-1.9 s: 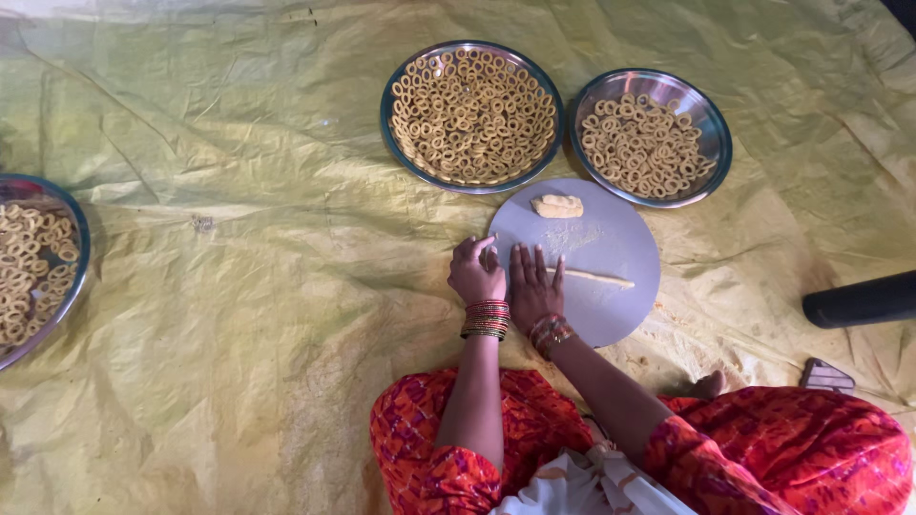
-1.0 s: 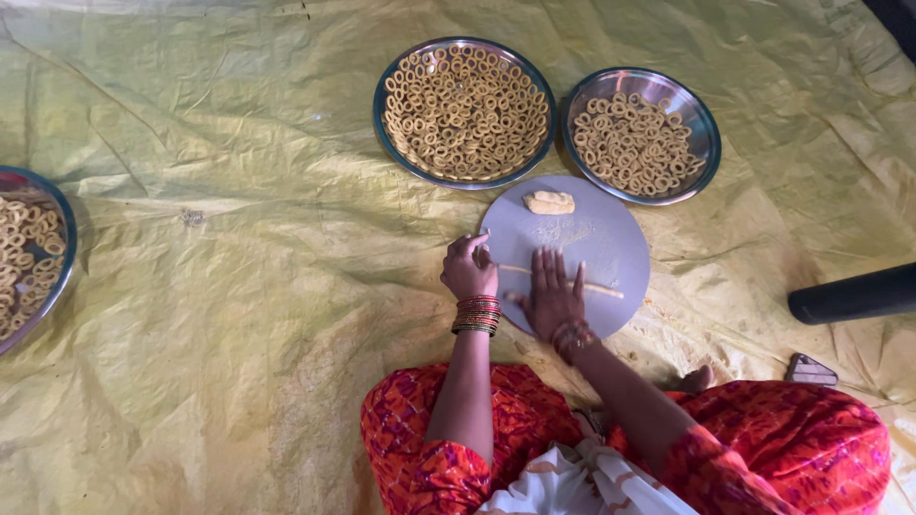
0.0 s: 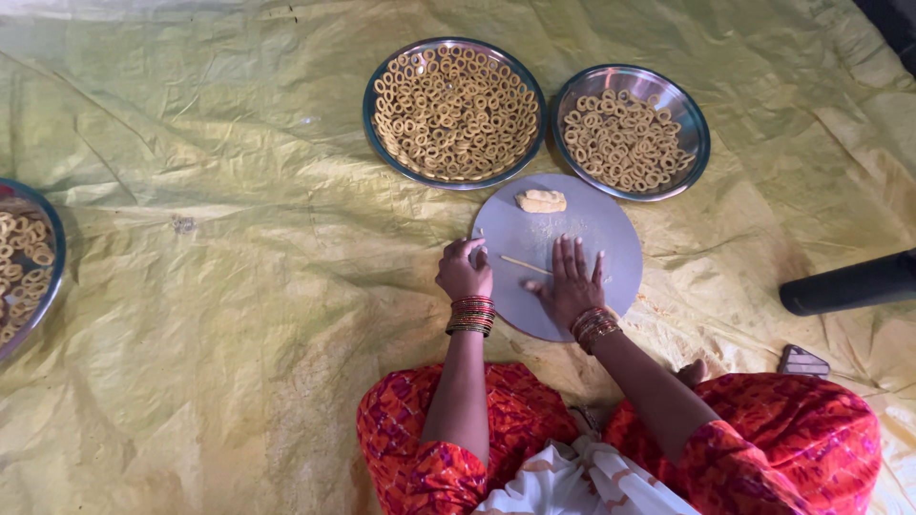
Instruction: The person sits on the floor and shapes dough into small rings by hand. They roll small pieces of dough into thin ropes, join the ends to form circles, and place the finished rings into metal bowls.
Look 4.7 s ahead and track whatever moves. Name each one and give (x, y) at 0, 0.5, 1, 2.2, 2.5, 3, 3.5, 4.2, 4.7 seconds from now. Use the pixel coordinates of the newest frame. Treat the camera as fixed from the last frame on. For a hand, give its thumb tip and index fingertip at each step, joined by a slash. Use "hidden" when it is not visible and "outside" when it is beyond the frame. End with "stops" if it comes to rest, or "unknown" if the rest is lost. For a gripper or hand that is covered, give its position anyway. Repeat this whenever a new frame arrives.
thin dough rope: (558, 276) (561, 271) (564, 281) (577, 289) (576, 289) (577, 289) (590, 282) (586, 296) (583, 305)
small dough ring: hidden hidden hidden hidden hidden hidden (525, 273) (547, 274) hidden
left hand: (483, 252)/(481, 242) (482, 255)/(481, 245) (509, 273)/(510, 265) (528, 265)/(529, 257) (527, 276)/(531, 258) (536, 279)/(537, 263) (524, 269)/(525, 256) (533, 269)/(535, 252) (541, 282)/(548, 271)
right hand: (524, 282)/(559, 239) (537, 270)/(573, 231) (548, 305)/(571, 260) (549, 284)/(549, 282) (548, 282)/(548, 272) (547, 283)/(550, 275) (560, 273)/(564, 262) (598, 286)/(547, 270) (604, 262)/(596, 248)

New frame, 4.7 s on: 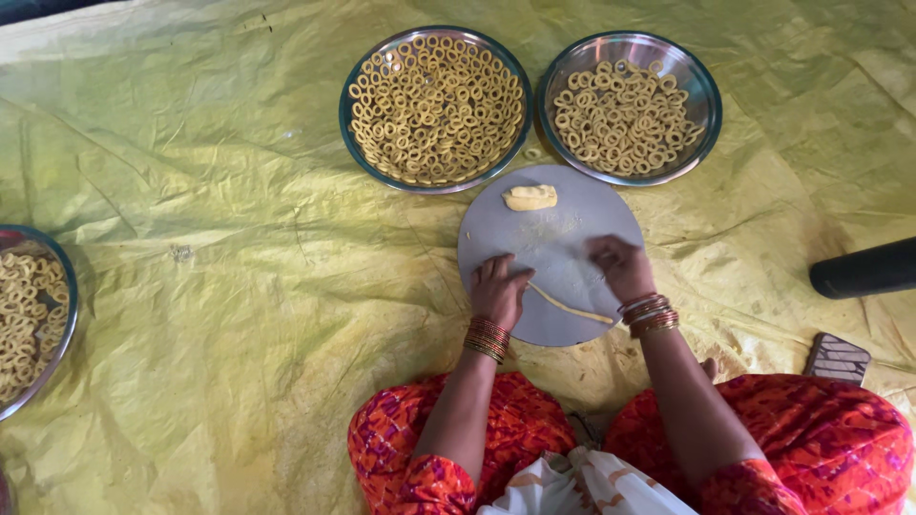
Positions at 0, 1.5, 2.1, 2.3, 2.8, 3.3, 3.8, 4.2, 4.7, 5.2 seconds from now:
thin dough rope: (570, 309) (542, 297) (542, 297) (542, 297) (538, 297) (541, 297) (534, 272) (539, 255) (542, 267) (544, 282)
left hand: (526, 287)/(533, 274) (496, 274)/(492, 261) (496, 272)/(493, 260) (493, 272)/(491, 260) (485, 268)/(482, 257) (478, 264)/(476, 255) (481, 265)/(479, 256) (485, 267)/(482, 257) (490, 265)/(486, 258) (482, 267)/(478, 256)
right hand: (594, 259)/(585, 243) (577, 157)/(576, 136) (557, 143)/(558, 132) (606, 118)/(619, 89) (532, 339)/(547, 281) (514, 346)/(537, 288) (504, 311)/(530, 258) (513, 270)/(537, 226) (531, 291)/(555, 241) (534, 322)/(556, 270)

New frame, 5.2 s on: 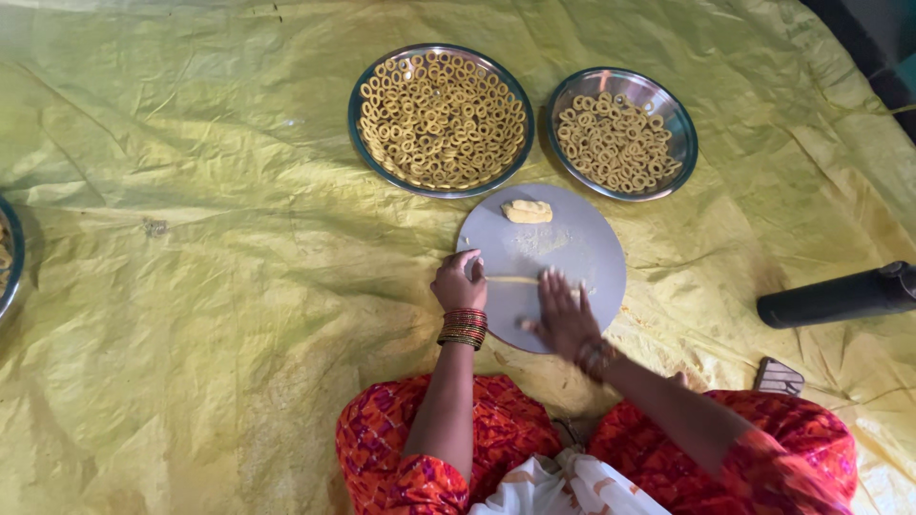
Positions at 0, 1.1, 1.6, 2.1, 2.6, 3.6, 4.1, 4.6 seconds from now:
thin dough rope: (540, 282) (551, 297) (553, 294) (555, 290) (562, 261) (559, 265) stops
right hand: (523, 321)/(546, 275) (546, 345)/(571, 296) (551, 342)/(575, 294) (554, 339)/(581, 291) (561, 301)/(594, 261) (554, 292)/(585, 251) (548, 286)/(583, 254) (543, 310)/(572, 268)

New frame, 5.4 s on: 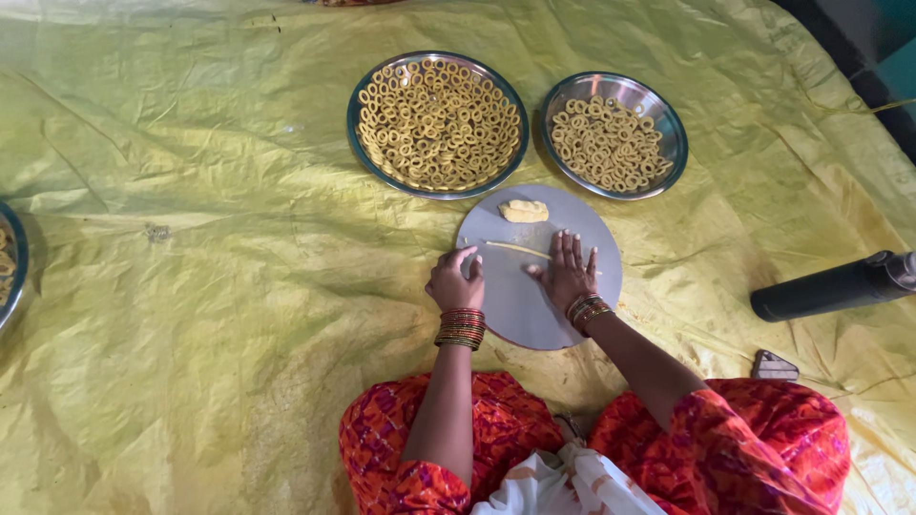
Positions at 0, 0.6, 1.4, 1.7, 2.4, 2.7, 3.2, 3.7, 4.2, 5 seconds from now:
thin dough rope: (545, 256) (544, 261) (544, 274) (539, 288) (536, 268) (532, 294) (533, 294) (538, 288) (544, 282) (542, 297)
right hand: (526, 269)/(557, 235) (524, 271)/(558, 239) (491, 281)/(523, 241) (486, 307)/(511, 262) (484, 268)/(509, 227) (483, 326)/(488, 277) (475, 329)/(494, 280) (481, 311)/(510, 269) (496, 293)/(529, 254) (503, 331)/(534, 290)

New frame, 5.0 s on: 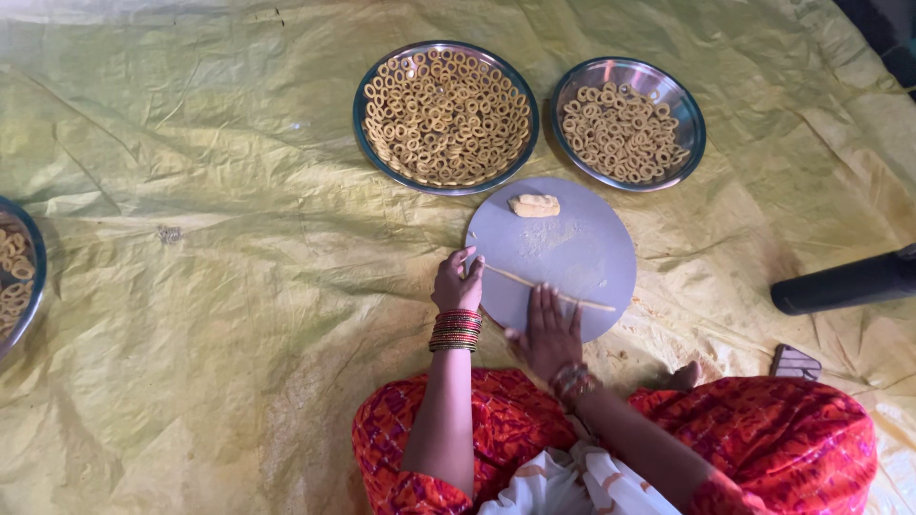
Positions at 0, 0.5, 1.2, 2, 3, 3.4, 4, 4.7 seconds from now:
thin dough rope: (548, 292) (557, 294) (556, 306) (565, 283) (566, 275) (557, 278) (555, 271) (541, 299)
left hand: (481, 258)/(471, 250) (482, 259)/(474, 249) (483, 258)/(475, 247) (487, 266)/(482, 256) (481, 265)/(479, 255) (481, 261)/(478, 251) (476, 261)/(472, 250) (479, 273)/(481, 269)
right hand: (509, 327)/(540, 285) (519, 330)/(553, 290) (541, 355)/(574, 311) (546, 315)/(578, 273) (500, 277)/(528, 235) (493, 277)/(515, 234) (486, 273)/(507, 231) (547, 298)/(544, 279)

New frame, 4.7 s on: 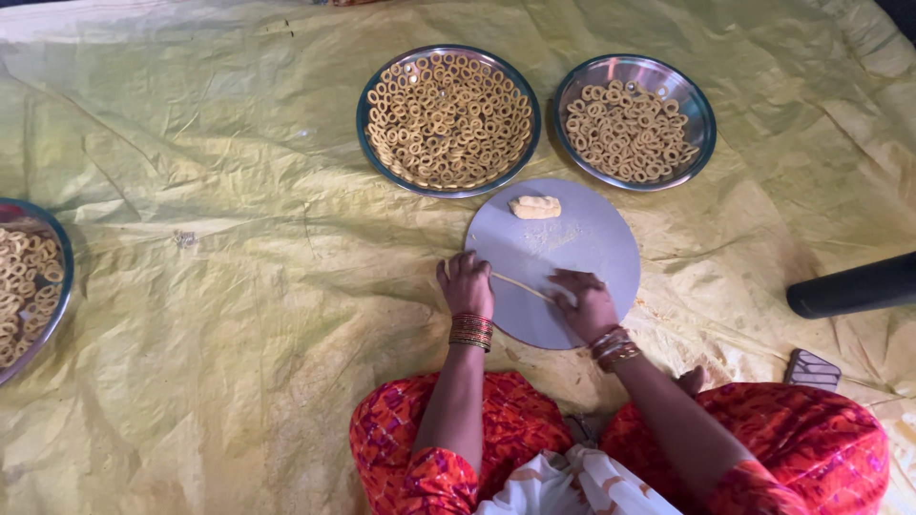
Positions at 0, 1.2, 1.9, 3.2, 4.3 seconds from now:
thin dough rope: (547, 298) (564, 295) (564, 299) (569, 276) (570, 257)
left hand: (485, 272)/(487, 268) (513, 278)/(510, 259) (514, 273)/(507, 254) (515, 282)/(510, 270) (516, 274)/(514, 260)
right hand: (553, 297)/(550, 277) (532, 282)/(529, 267) (523, 296)/(521, 282) (551, 274)/(546, 250) (541, 285)/(528, 277)

